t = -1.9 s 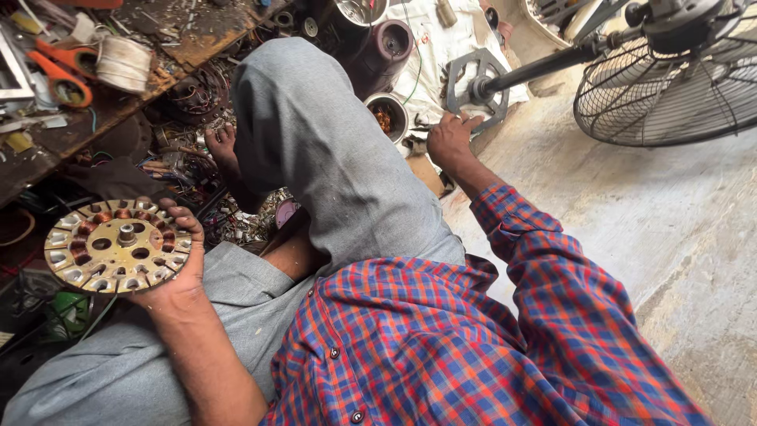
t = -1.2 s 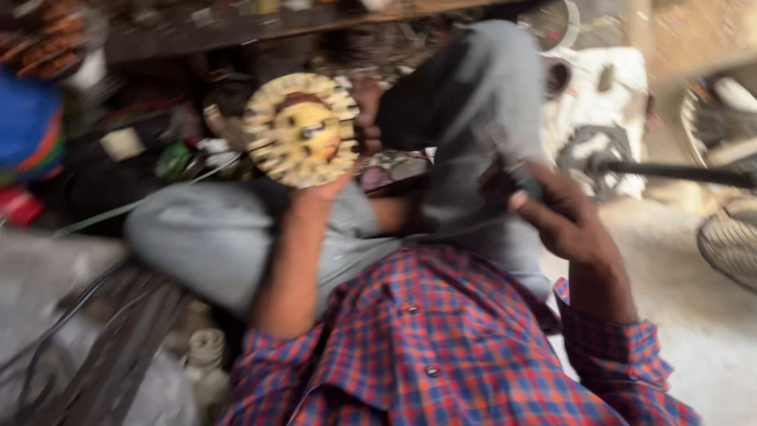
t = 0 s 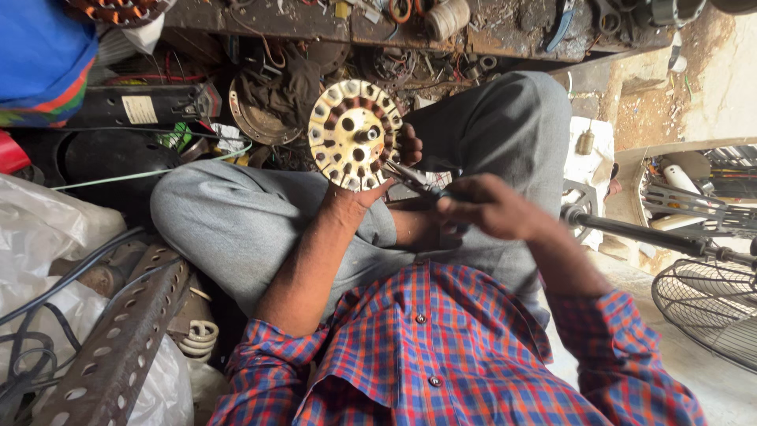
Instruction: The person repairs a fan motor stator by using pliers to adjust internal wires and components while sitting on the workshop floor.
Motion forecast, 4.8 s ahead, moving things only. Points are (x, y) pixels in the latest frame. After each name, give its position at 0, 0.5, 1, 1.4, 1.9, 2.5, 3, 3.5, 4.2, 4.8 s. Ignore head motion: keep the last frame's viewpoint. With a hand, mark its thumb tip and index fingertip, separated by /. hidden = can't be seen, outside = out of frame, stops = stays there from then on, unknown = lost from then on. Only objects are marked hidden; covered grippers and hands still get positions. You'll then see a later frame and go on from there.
round fan motor stator: (356, 135) (342, 142) (342, 133) (372, 116) (382, 126) (375, 130) (364, 126) (360, 127) (361, 136) (368, 155)
needle-nose pliers with dark teal handles: (428, 189) (397, 171) (436, 195) (478, 176) (475, 175) (427, 201) (409, 210) (402, 199) (415, 202) (414, 219)
left hand: (354, 115)/(398, 114) (332, 117)/(360, 103) (335, 108)/(383, 106) (348, 100)/(354, 99) (359, 107)/(369, 99) (352, 103)/(395, 104) (338, 109)/(376, 86) (346, 107)/(364, 86) (340, 120)/(372, 79) (349, 127)/(383, 99)
right hand: (441, 203)/(441, 214) (383, 197)/(381, 197) (444, 221)/(441, 202) (482, 196)/(460, 196) (480, 199)/(463, 199) (434, 225)/(423, 226) (426, 214)/(420, 239) (403, 220)/(397, 239) (425, 225)/(425, 250) (436, 222)/(437, 249)

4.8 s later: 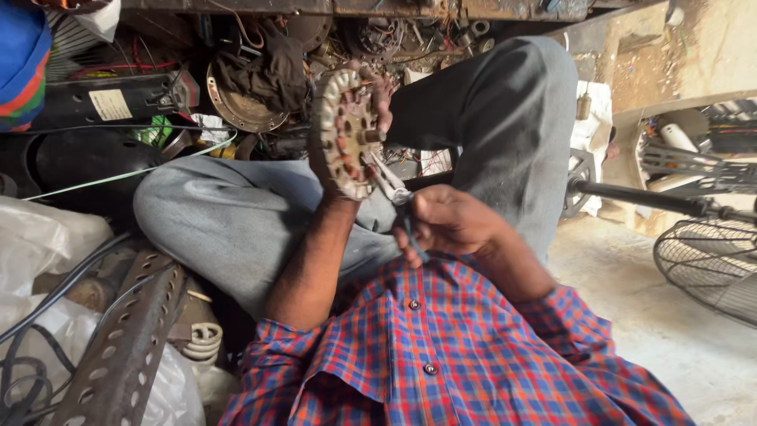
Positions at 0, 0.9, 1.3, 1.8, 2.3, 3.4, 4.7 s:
round fan motor stator: (347, 133) (289, 79) (276, 98) (292, 96) (285, 93) (316, 60) (314, 119)
needle-nose pliers with dark teal handles: (400, 199) (613, 130) (551, 154) (539, 162) (509, 165) (592, 171) (404, 186)
left hand: (323, 103)/(358, 69) (255, 51)/(279, 38) (252, 88)/(299, 73) (260, 78)/(314, 69) (250, 81)/(308, 65) (300, 46)/(341, 32) (288, 99)/(349, 70)
right hand: (423, 200)/(427, 229) (596, 138)/(600, 145) (549, 174)/(552, 173) (535, 177)/(545, 176) (506, 177)/(511, 184) (617, 168)/(593, 166) (420, 209)/(418, 228)

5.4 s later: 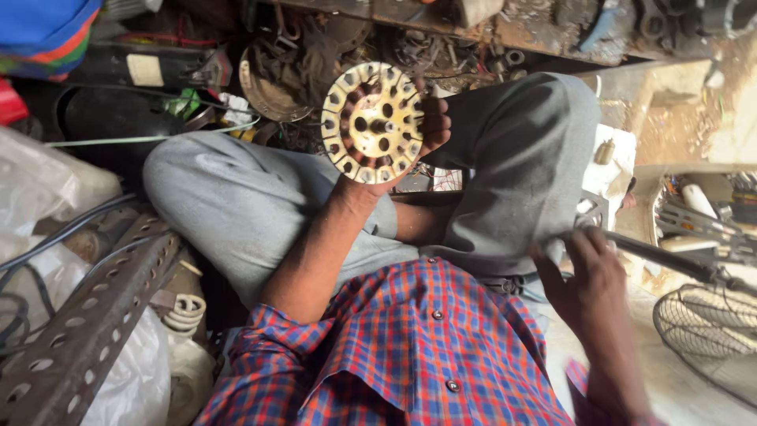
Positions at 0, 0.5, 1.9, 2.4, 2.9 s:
round fan motor stator: (373, 123) (390, 133) (467, 146) (504, 138) (494, 133)
left hand: (354, 92)/(417, 85) (378, 100)/(437, 94) (473, 137)/(440, 76) (469, 185)/(489, 163) (485, 179)/(515, 161)
right hand: (529, 256)/(543, 244) (421, 177)/(415, 146) (500, 123)/(455, 104) (535, 132)/(458, 93) (529, 123)/(460, 88)

